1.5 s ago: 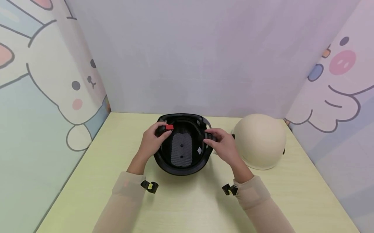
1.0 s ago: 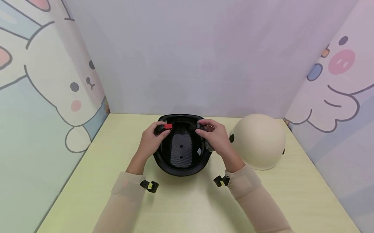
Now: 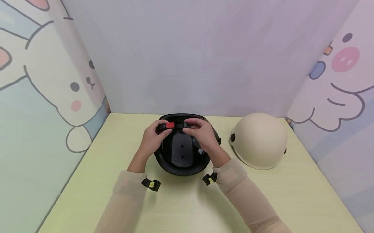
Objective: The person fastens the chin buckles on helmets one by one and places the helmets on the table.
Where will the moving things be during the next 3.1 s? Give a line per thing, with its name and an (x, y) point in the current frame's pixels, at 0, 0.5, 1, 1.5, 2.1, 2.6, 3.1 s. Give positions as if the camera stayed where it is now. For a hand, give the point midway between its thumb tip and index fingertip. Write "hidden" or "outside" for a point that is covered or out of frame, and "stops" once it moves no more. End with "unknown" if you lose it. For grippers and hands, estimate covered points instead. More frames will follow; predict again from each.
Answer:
left hand: (169, 127) (170, 129) (171, 133) (172, 134) (169, 137) (162, 135) (157, 138)
right hand: (184, 126) (181, 128) (177, 132) (180, 133) (193, 131) (206, 127) (211, 131)

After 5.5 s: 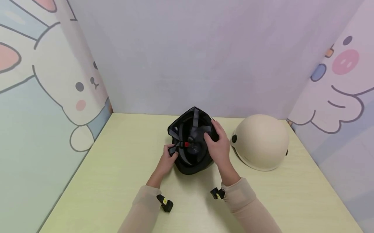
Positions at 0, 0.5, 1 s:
right hand: (209, 126) (218, 128) (219, 126)

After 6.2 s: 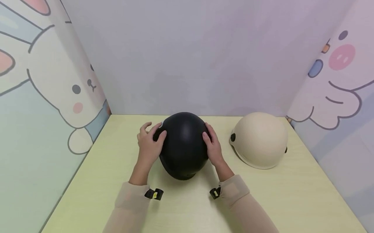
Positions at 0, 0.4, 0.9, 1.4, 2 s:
black helmet: (183, 145) (180, 147) (176, 143) (170, 141) (166, 139)
left hand: (163, 128) (177, 129) (169, 128) (159, 127) (151, 125)
right hand: (205, 128) (198, 129) (189, 125) (179, 123) (169, 122)

